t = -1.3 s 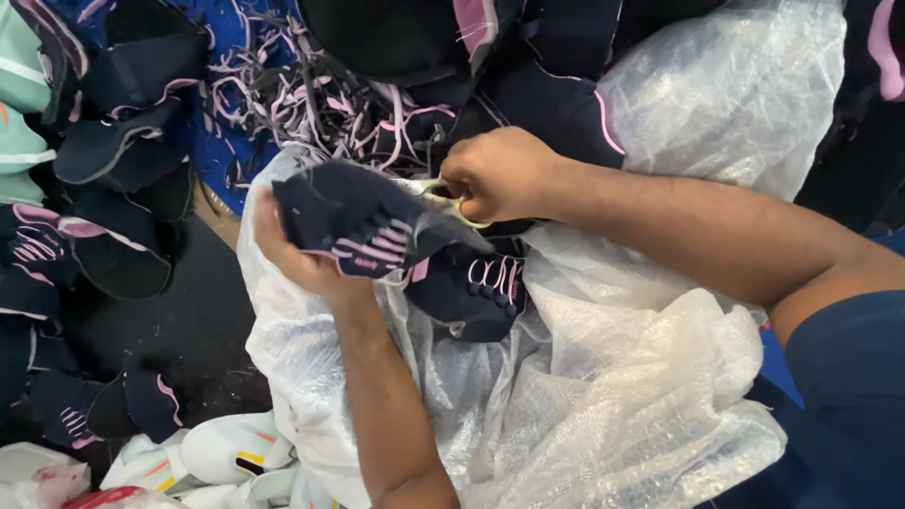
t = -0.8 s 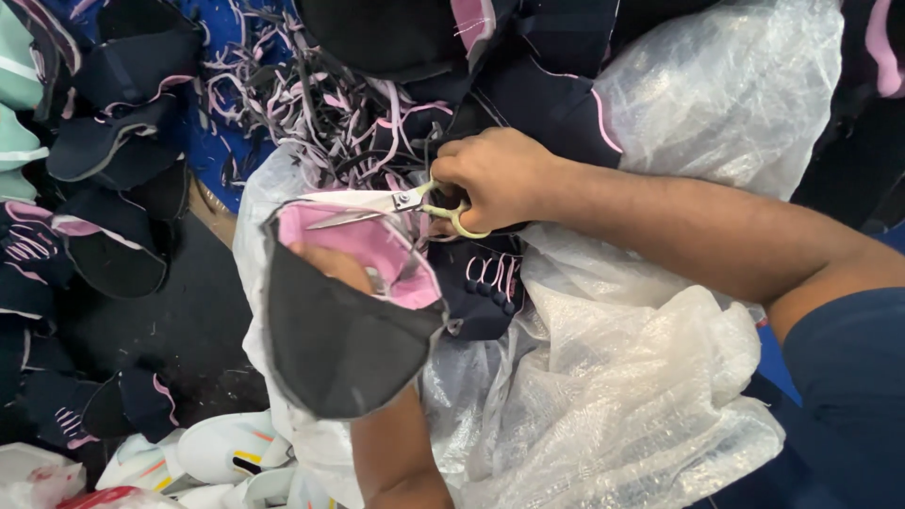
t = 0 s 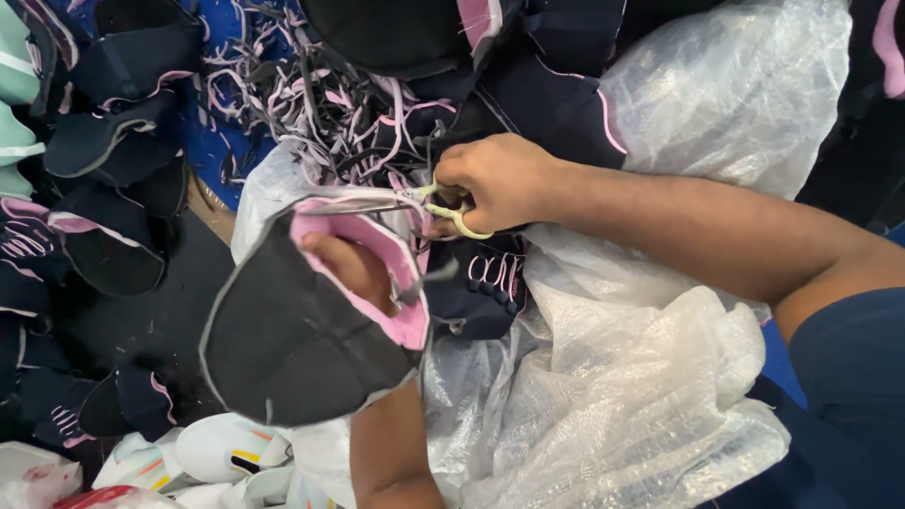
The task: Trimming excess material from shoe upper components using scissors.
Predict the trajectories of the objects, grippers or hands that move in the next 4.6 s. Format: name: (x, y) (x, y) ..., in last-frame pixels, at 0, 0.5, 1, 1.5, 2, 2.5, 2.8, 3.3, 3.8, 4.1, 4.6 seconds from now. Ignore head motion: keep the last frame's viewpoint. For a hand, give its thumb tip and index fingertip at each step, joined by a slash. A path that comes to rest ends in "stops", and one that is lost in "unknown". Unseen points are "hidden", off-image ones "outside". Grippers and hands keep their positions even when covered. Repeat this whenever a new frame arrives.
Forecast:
scissors with pale yellow handles: (416, 201) (412, 187) (415, 195) (420, 158) (414, 196) (418, 178) (407, 168) (407, 176) (405, 165) (407, 174) (422, 180)
navy shoe upper with pink lining and laces: (318, 311) (251, 273) (268, 246) (374, 240) (357, 281) (248, 284) (261, 199) (123, 262) outside stops
left hand: (319, 246)/(302, 252) (298, 222)/(332, 211) (327, 192)/(340, 184) (327, 201)/(337, 186) (337, 213)/(336, 195) (305, 201)/(292, 180) (298, 229)/(279, 211) (226, 258)/(219, 264) (370, 215)/(371, 212) (352, 213)/(360, 215) (352, 238)/(357, 242)
right hand: (446, 230)/(462, 200) (440, 214)/(458, 191) (442, 223)/(463, 196) (432, 212)/(454, 176) (442, 224)/(454, 177) (451, 197)/(462, 179) (433, 204)/(456, 179) (433, 208)/(458, 179) (434, 198)/(455, 168) (438, 200)/(458, 170) (448, 185)/(448, 166)

